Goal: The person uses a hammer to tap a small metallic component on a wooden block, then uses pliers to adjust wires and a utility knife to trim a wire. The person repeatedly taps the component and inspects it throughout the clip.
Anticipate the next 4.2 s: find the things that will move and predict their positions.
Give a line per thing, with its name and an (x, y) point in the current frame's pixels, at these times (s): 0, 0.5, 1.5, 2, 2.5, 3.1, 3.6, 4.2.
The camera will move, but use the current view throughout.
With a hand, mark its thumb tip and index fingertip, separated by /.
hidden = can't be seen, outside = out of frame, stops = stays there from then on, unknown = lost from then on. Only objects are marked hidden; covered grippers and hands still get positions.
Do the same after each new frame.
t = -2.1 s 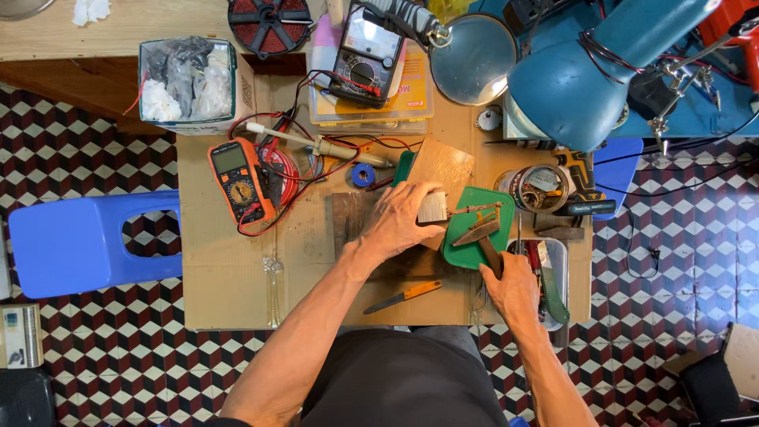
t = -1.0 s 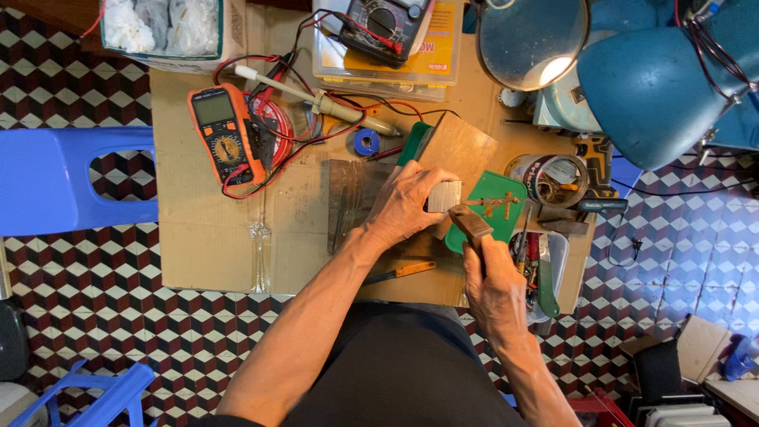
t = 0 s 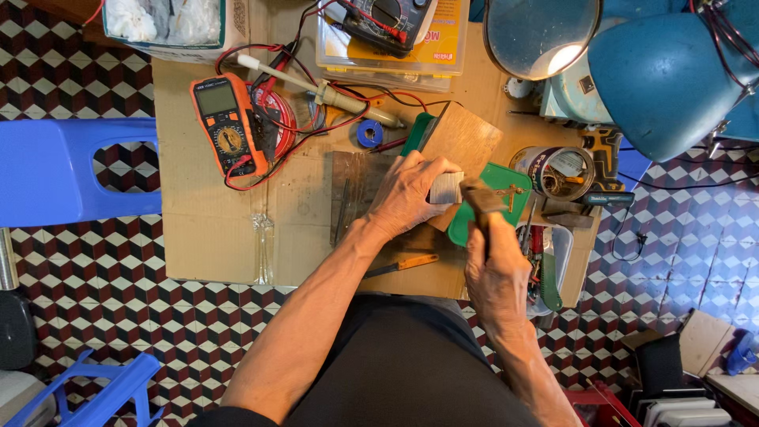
hammer with wooden handle: (485, 213) (479, 227) (481, 212) (490, 207) (498, 252) (507, 245) (505, 241) (507, 232)
right hand: (475, 233)/(484, 211) (473, 238)/(478, 214) (477, 231)/(484, 211) (473, 225)/(479, 211) (481, 264)/(493, 246) (493, 259)/(510, 238) (493, 255)/(509, 235) (493, 246)/(509, 225)

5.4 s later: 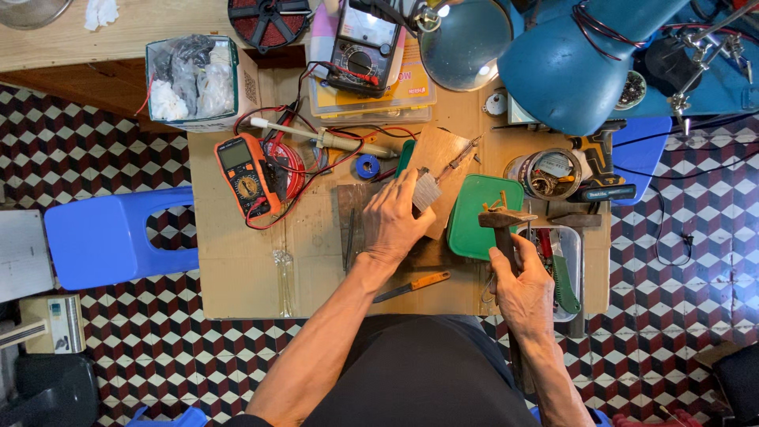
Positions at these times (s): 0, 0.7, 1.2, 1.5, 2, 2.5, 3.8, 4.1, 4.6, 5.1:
hammer with wooden handle: (504, 237) (491, 225) (476, 207) (467, 203) (449, 198) (443, 200) (449, 222) (445, 225) (458, 215) (496, 214)
small metal transformer with copper prongs: (427, 190) (436, 204) (435, 203) (435, 202) (430, 206) (430, 207) (435, 201) (436, 198) (431, 201) (432, 193)
left hand: (424, 204)/(413, 169) (449, 214)/(431, 186) (452, 214)/(432, 186) (450, 213)/(431, 185) (449, 215)/(431, 186) (448, 217)/(427, 185) (437, 222)/(419, 190) (436, 222)/(420, 189) (440, 217)/(419, 189) (426, 215)/(419, 185)
right hand: (494, 252)/(503, 236) (477, 238)/(488, 214) (469, 230)/(476, 207) (464, 229)/(472, 207) (451, 215)/(457, 193) (446, 219)/(450, 196) (446, 241)/(451, 216) (447, 246)/(450, 221) (459, 234)/(464, 212) (484, 232)/(493, 212)

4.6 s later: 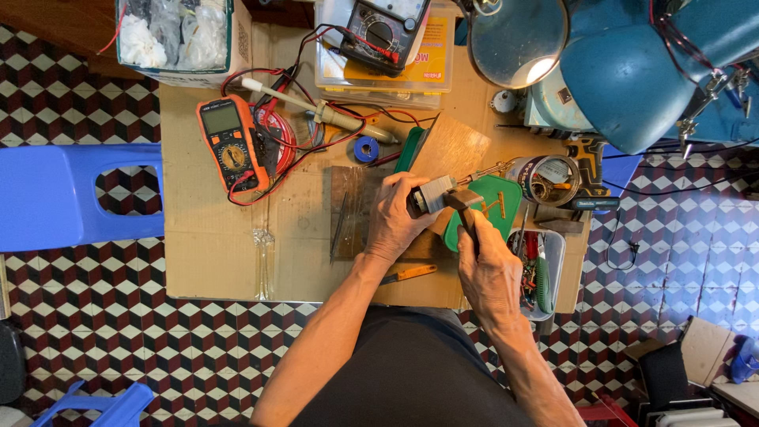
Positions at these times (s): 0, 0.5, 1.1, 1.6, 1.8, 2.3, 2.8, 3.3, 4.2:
hammer with wooden handle: (466, 213) (505, 217) (479, 216) (482, 207) (466, 203) (452, 196) (440, 203) (445, 219) (521, 240)
small metal transformer with copper prongs: (434, 195) (437, 186) (433, 195) (433, 194) (433, 194) (428, 198) (425, 201) (436, 190) (438, 172)
left hand: (441, 212)/(423, 181) (426, 208)/(427, 177) (438, 213)/(428, 178) (435, 212)/(425, 178) (438, 211)/(428, 177) (436, 212)/(427, 179) (439, 209)/(426, 176) (440, 212)/(428, 175) (433, 197)/(438, 169)
right hand: (464, 233)/(472, 211) (492, 234)/(502, 214) (475, 238)/(484, 215) (467, 231)/(479, 209) (464, 227)/(475, 202) (454, 214)/(459, 192) (440, 221)/(447, 200) (445, 243)/(452, 217) (507, 255)/(508, 240)

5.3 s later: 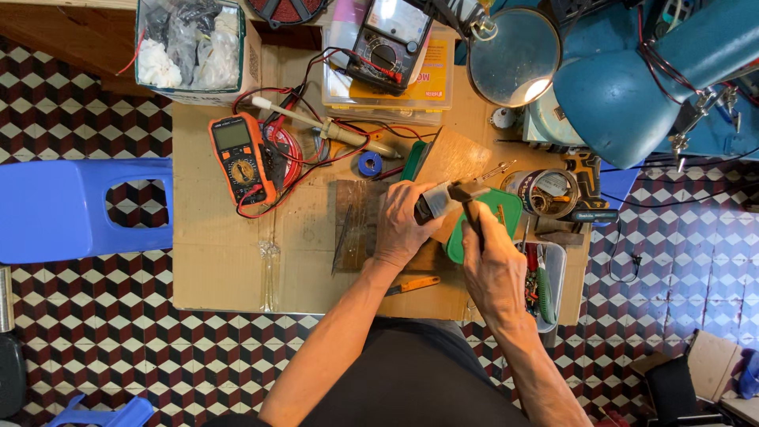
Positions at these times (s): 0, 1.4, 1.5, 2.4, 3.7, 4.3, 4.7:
hammer with wooden handle: (471, 206) (464, 193) (466, 199) (453, 217) (518, 271) (512, 269) (486, 220)
small metal transformer with copper prongs: (435, 202) (437, 202) (437, 201) (435, 197) (444, 204) (449, 208) (441, 202)
left hand: (444, 217)/(431, 187) (443, 215)/(431, 185) (443, 216)/(431, 185) (441, 217)/(430, 186) (453, 220)/(437, 188) (454, 224)/(448, 191) (456, 213)/(442, 184)
right hand: (469, 229)/(475, 209) (461, 216)/(469, 194) (460, 220)/(469, 197) (451, 239)/(458, 219) (506, 287)/(506, 284) (501, 283)/(508, 265) (482, 241)/(493, 216)

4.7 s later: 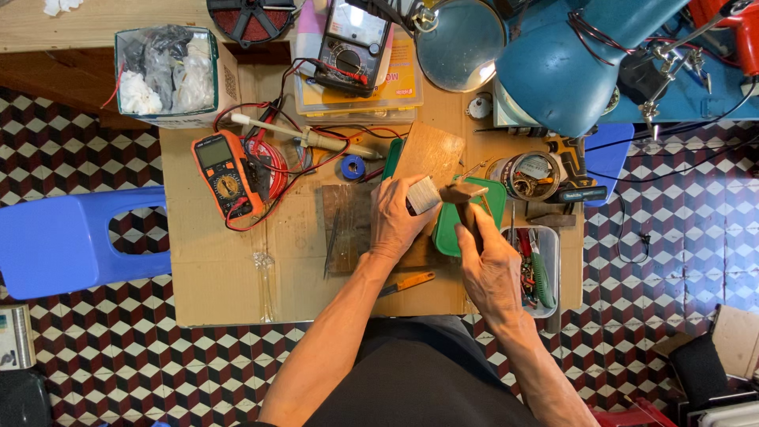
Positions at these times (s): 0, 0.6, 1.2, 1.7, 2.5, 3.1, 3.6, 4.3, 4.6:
hammer with wooden handle: (465, 206) (452, 202) (467, 207) (460, 219) (477, 203) (440, 191) (445, 183) (418, 212) (488, 262)
left hand: (440, 204)/(422, 177) (437, 206)/(421, 178) (438, 206)/(421, 178) (437, 208)/(420, 180) (437, 204)/(418, 177) (434, 206)/(416, 178) (427, 211)/(404, 185) (423, 216)/(403, 188) (425, 214)/(414, 184)
right hand: (462, 227)/(471, 202) (451, 221)/(457, 197) (460, 230)/(470, 206) (459, 240)/(466, 216) (470, 223)/(478, 201) (440, 210)/(444, 193) (445, 209)/(454, 184) (424, 229)/(429, 207) (486, 278)/(495, 259)

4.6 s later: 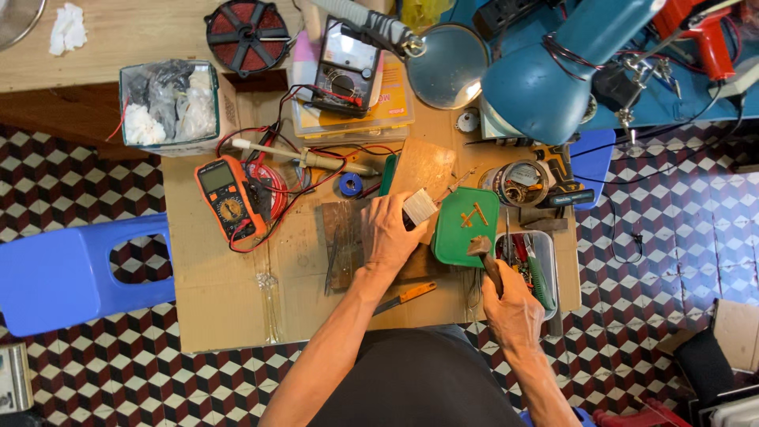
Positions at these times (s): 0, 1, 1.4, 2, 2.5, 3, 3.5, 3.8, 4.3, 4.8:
hammer with wooden handle: (489, 263) (540, 277) stops
small metal transformer with copper prongs: (419, 208) (434, 225) (432, 225) (436, 225) (430, 224) (432, 223) (432, 221) (431, 217) (429, 219) (424, 219)
left hand: (425, 221)/(412, 193) (434, 242)/(425, 226) (438, 248)/(421, 223) (438, 253)/(419, 220) (428, 249)/(415, 211) (427, 244)/(415, 208) (429, 240)/(422, 207) (433, 240)/(415, 206) (433, 236)/(413, 209) (426, 234)/(408, 209)
right hand: (489, 279)/(495, 261) (448, 236)/(445, 211) (450, 233)/(443, 211) (456, 246)/(447, 206) (450, 242)/(440, 205) (449, 242)/(441, 203) (453, 238)/(445, 205) (452, 237)/(443, 205) (447, 236)/(439, 202) (446, 235)/(437, 204)

